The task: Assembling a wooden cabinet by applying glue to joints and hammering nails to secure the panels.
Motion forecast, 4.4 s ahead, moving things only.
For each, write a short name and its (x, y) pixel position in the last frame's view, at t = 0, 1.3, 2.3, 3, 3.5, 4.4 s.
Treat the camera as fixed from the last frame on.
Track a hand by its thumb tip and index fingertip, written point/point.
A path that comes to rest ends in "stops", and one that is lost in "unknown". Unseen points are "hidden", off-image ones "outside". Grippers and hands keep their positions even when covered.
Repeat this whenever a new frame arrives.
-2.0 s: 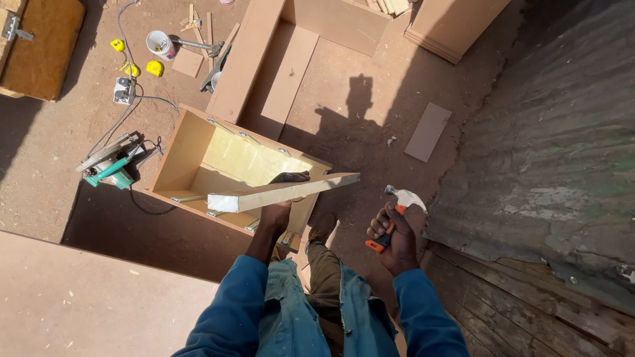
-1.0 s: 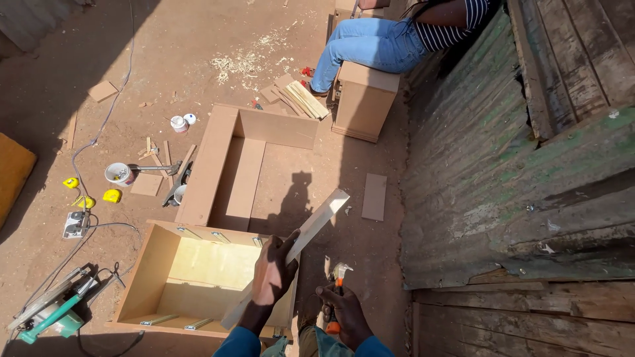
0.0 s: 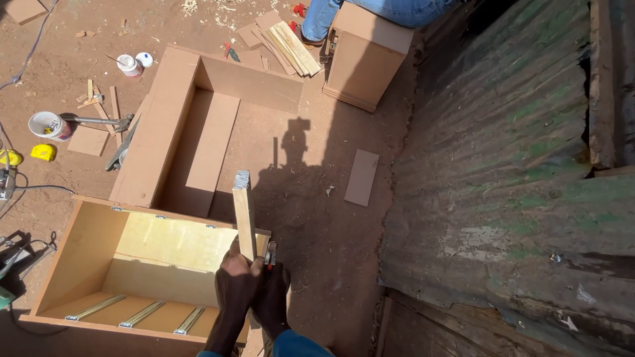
claw hammer with orange and black handle: (271, 266) (277, 288) (265, 291) (261, 288) stops
narrow wooden board with glued ends: (248, 238) (274, 273) (266, 278) (259, 277) stops
left hand: (261, 258)/(236, 239) (247, 338)/(237, 315) (245, 337)/(243, 325) (275, 245)/(268, 242) (273, 242)/(267, 238) (272, 245)/(263, 238)
right hand: (260, 273)/(262, 276) (264, 292)/(277, 284) (252, 293)/(263, 292) stops

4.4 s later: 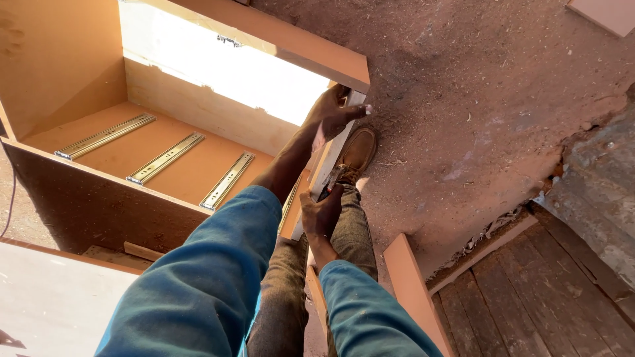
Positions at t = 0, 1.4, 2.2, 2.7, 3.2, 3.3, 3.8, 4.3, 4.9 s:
claw hammer with orange and black handle: (328, 188) (367, 200) (397, 178) (390, 203) (399, 198) (400, 198) (404, 190) (396, 184) (416, 178)
narrow wooden board with glued ends: (326, 164) (321, 166) (316, 158) (347, 161) (375, 162) (378, 162) (375, 154) (358, 152) (368, 132)
left hand: (368, 111)/(351, 84) (373, 102)/(368, 76) (375, 96)/(362, 75) (373, 82)/(363, 77) (371, 79)/(371, 81) (373, 76)/(373, 82) (372, 71)/(371, 80) (359, 77)/(356, 78) (399, 168)/(394, 156)
right hand: (307, 191)/(326, 189) (350, 193)/(357, 198) (378, 180)/(383, 185) (377, 198)/(373, 200) (386, 192)/(382, 196) (388, 191)/(383, 195) (391, 186)/(385, 186) (384, 185)/(378, 179) (409, 178)/(402, 159)

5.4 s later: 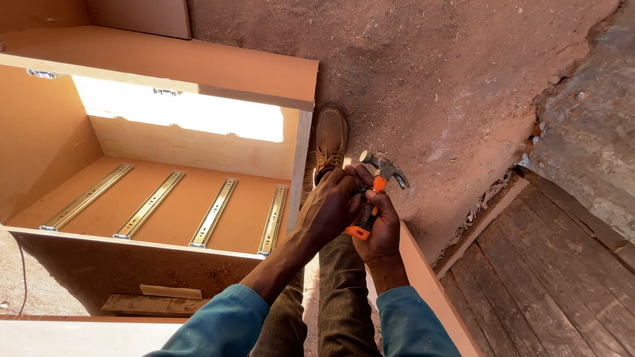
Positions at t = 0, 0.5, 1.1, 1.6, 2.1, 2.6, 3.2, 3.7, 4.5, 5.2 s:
claw hammer with orange and black handle: (377, 189) (383, 190) (390, 185) (385, 181) (374, 183) (370, 189) (372, 157) (368, 47) (333, 20) outside
single steel nail: hidden hidden hidden hidden (356, 172) (309, 83) (316, 85) stops
small bunch of nails: (359, 190) (348, 184) (356, 191) (330, 171) (349, 173) hidden hidden hidden hidden hidden
left hand: (360, 197)/(355, 191) (350, 184)/(354, 188) (348, 183)/(353, 181) (340, 177)/(350, 171) (357, 166)/(360, 162) (304, 71)/(308, 85) (312, 76)/(318, 80) (311, 71)/(316, 77) (312, 70)/(315, 82) (312, 76)/(317, 87)
right hand: (369, 191)/(362, 164) (369, 193)/(363, 173) (370, 183)/(369, 180) (369, 181)/(372, 178) (365, 180)/(361, 175) (363, 187)/(355, 182) (372, 165)/(367, 168) (362, 76)/(375, 43) (337, 36)/(334, 2) outside

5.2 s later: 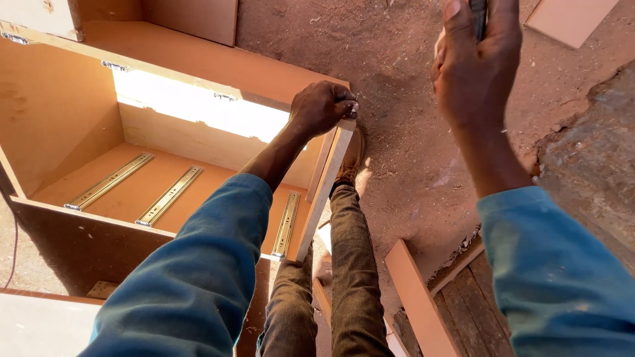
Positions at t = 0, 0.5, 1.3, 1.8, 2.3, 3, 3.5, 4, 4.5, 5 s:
claw hammer with orange and black handle: (478, 12) (390, 93) (400, 152) (401, 164) (387, 163) (382, 155) (377, 154) (382, 159) (375, 157) (382, 162)
narrow wooden board with glued ends: (322, 193) (322, 193) (322, 193) (322, 193) (339, 194) (340, 194) (336, 194) (338, 193) (334, 193) (333, 198)
left hand: (352, 101)/(354, 111) (357, 107)/(356, 112) (319, 67)/(329, 70) (347, 92)/(338, 113) (359, 108)/(354, 123) (355, 112)/(352, 125) (351, 112)/(347, 125) (357, 109)/(353, 123) (351, 111)/(346, 125) (351, 110)/(350, 126)
right hand: (436, 22)/(431, 6) (397, 100)/(393, 80) (401, 159)/(404, 142) (402, 171)/(406, 156) (390, 168)/(394, 158) (379, 161)/(386, 153) (375, 161)/(382, 152) (377, 168)/(384, 159) (372, 167)/(381, 158) (378, 172)/(387, 163)

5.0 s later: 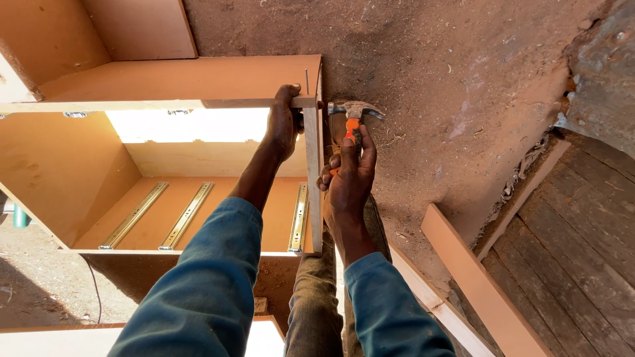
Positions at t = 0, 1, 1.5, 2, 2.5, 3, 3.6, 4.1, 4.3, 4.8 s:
claw hammer with orange and black handle: (352, 129) (341, 155) (341, 150) (363, 135) (352, 129) (355, 127) (305, 19) outside (287, 47) (296, 41)
narrow wooden board with glued ends: (315, 181) (312, 182) (312, 182) (319, 179) (319, 180) (317, 178) (310, 183) (308, 180) (308, 174) (301, 177)
left hand: (301, 83)/(309, 100) (295, 90)/(298, 103) (296, 88)/(300, 103) (299, 85)/(300, 97) (300, 88)/(305, 98) (305, 78)/(308, 95) (302, 80)/(312, 85) (290, 81)/(305, 95) (283, 74)/(303, 75) (268, 71)/(287, 72)
right hand: (349, 141)/(361, 128) (334, 164)/(338, 162) (336, 164)/(341, 162) (354, 143)/(347, 140) (342, 135)/(332, 140) (344, 133)/(339, 137) (312, 28)/(316, 5) outside (292, 33)/(285, 25) (309, 62)/(308, 27)

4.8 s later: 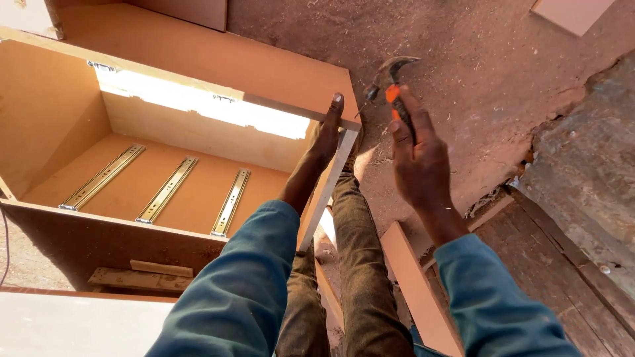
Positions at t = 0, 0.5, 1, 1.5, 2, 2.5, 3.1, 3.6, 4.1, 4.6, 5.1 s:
claw hammer with orange and black handle: (396, 99) (423, 72) (396, 101) (394, 112) (474, 49) (392, 93) (382, 124) (408, 178) (403, 207) (391, 197) (390, 186)
narrow wooden board with glued ends: (322, 191) (324, 193) (322, 195) (327, 195) (322, 196) (325, 197) (320, 205) (345, 194) (349, 143) stops
small bunch of nails: hidden hidden hidden hidden hidden hidden hidden hidden hidden (361, 184) (359, 169)
left hand: (339, 100)/(337, 94) (342, 100)/(336, 95) (342, 101)/(340, 95) (344, 103)/(345, 97) (344, 104)/(345, 99) (348, 97)/(343, 95) (346, 106)/(340, 101) (363, 112)/(355, 137) (327, 141)/(334, 140) (372, 190)/(379, 165) (365, 174)/(372, 154)
right hand: (403, 122)/(407, 90) (426, 99)/(427, 67) (408, 114)/(410, 84) (415, 97)/(418, 66) (430, 70)/(425, 45) (403, 109)/(398, 86) (390, 129)/(394, 105) (413, 182)/(409, 171) (386, 212)/(389, 210) (367, 196)/(364, 203) (369, 185)/(366, 191)

